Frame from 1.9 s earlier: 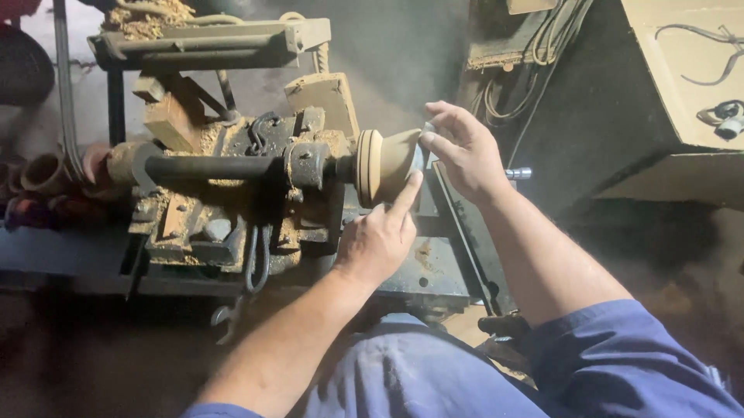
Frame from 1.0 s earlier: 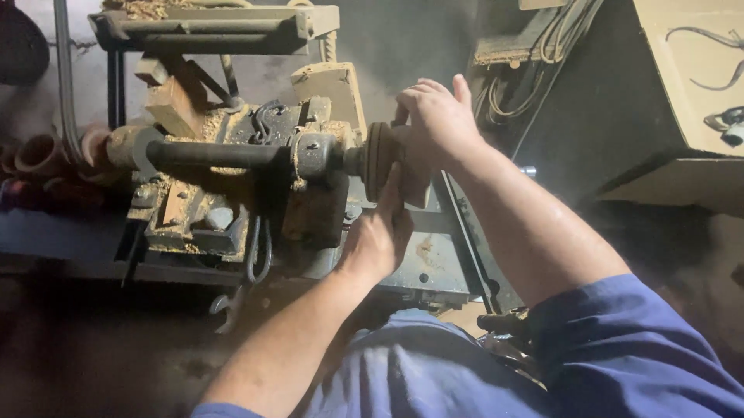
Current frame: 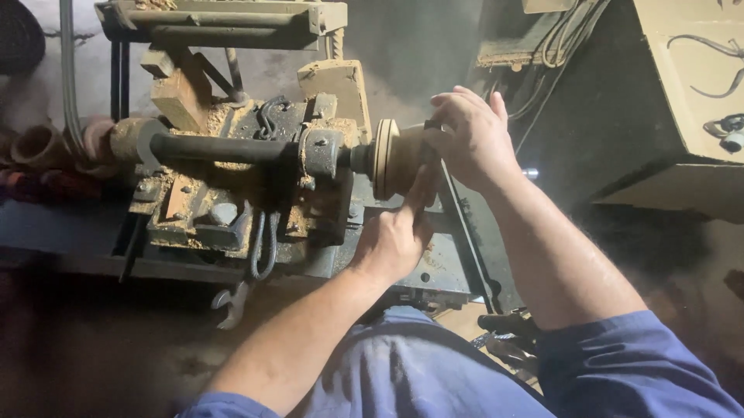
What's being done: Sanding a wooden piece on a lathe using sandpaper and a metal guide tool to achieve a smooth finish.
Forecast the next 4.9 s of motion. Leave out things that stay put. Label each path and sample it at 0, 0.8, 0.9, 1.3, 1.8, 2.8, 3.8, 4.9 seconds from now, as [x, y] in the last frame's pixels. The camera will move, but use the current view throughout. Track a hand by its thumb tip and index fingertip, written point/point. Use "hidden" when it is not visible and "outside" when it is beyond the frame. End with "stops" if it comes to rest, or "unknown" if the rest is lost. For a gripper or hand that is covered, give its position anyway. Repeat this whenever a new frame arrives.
blue-grey sandpaper strip: [431, 166] [427, 166] [422, 170] [429, 158] [432, 152] [430, 162] [409, 182] [419, 177]
left hand: [418, 222]/[423, 191] [399, 228]/[415, 193] [396, 228]/[408, 166] [417, 209]/[420, 159] [423, 213]/[424, 164] [418, 215]/[419, 165] [399, 217]/[393, 165] [414, 228]/[409, 171]
right hand: [426, 132]/[432, 125] [404, 129]/[422, 131] [403, 131]/[413, 128] [424, 130]/[430, 132] [435, 129]/[433, 126] [424, 128]/[429, 118] [386, 151]/[394, 130] [406, 158]/[412, 129]

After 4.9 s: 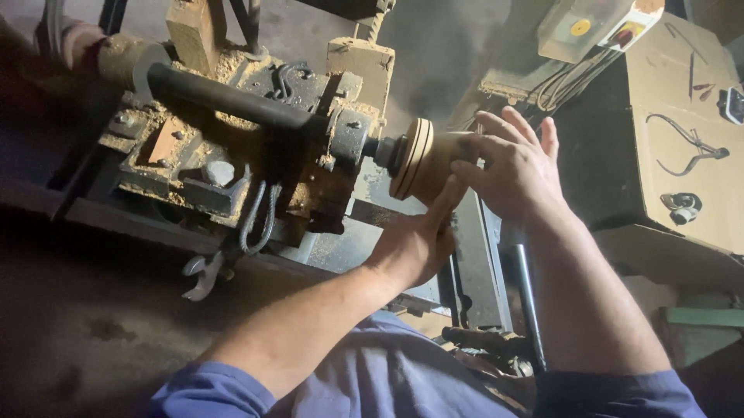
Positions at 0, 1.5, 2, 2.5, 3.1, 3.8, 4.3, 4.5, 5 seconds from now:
blue-grey sandpaper strip: [460, 186] [486, 176] [487, 190] [487, 202] [470, 220] [466, 224] [466, 227] [466, 229] hidden
left hand: [447, 237]/[454, 178] [449, 235]/[464, 193] [457, 246]/[490, 221] [468, 245]/[494, 218] [439, 268]/[462, 242] [439, 281]/[450, 285] [438, 284]/[451, 285] [438, 292]/[452, 279] [437, 309]/[438, 271]
right hand: [451, 164]/[460, 136] [475, 177]/[487, 145] [486, 198]/[492, 174] [483, 208]/[482, 183] [469, 226]/[460, 203] [468, 235]/[460, 202] [469, 238]/[459, 206] [473, 239]/[462, 203] [475, 232]/[453, 221]

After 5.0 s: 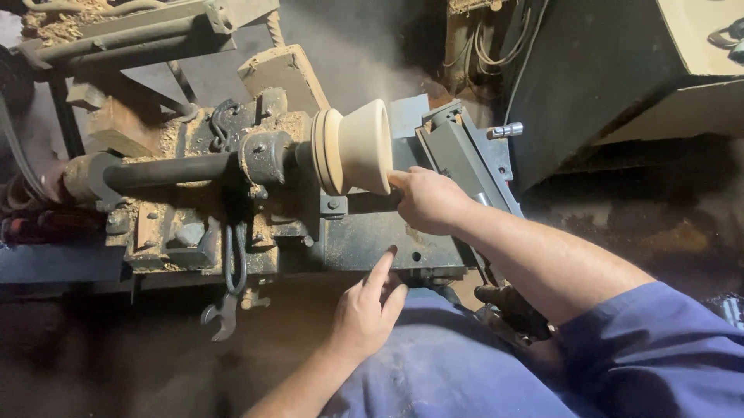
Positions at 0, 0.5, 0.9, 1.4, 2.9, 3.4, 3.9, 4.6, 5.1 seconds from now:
left hand: [400, 290]/[393, 252] [390, 302]/[389, 274] [379, 301]/[384, 276] [370, 297]/[377, 273] [367, 311]/[380, 291] [364, 314]/[378, 295] [350, 320]/[362, 300] [352, 323]/[365, 302] [349, 325]/[364, 306]
right hand: [412, 201]/[393, 196] [425, 195]/[384, 190] [417, 178]/[388, 179] [389, 182]/[392, 169] [417, 183]/[384, 155] [414, 183]/[394, 179] [392, 166]/[393, 172] [396, 171]/[396, 173] [409, 184]/[391, 184]

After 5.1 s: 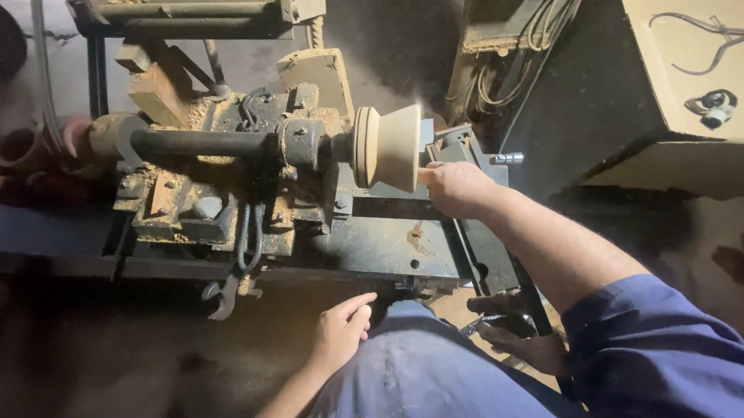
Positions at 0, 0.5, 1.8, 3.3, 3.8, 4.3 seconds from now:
blue-grey sandpaper strip: hidden hidden hidden [390, 169] [287, 261] [369, 269]
left hand: [362, 311]/[375, 297] [344, 319]/[359, 304] [361, 317]/[371, 310] [361, 314]/[363, 294] [315, 266]/[325, 230] [339, 260]/[361, 247]
right hand: [435, 183]/[415, 183] [436, 202]/[438, 204] [424, 217]/[428, 171] [406, 226]/[401, 172] [338, 282]/[311, 243] [446, 205]/[432, 142]

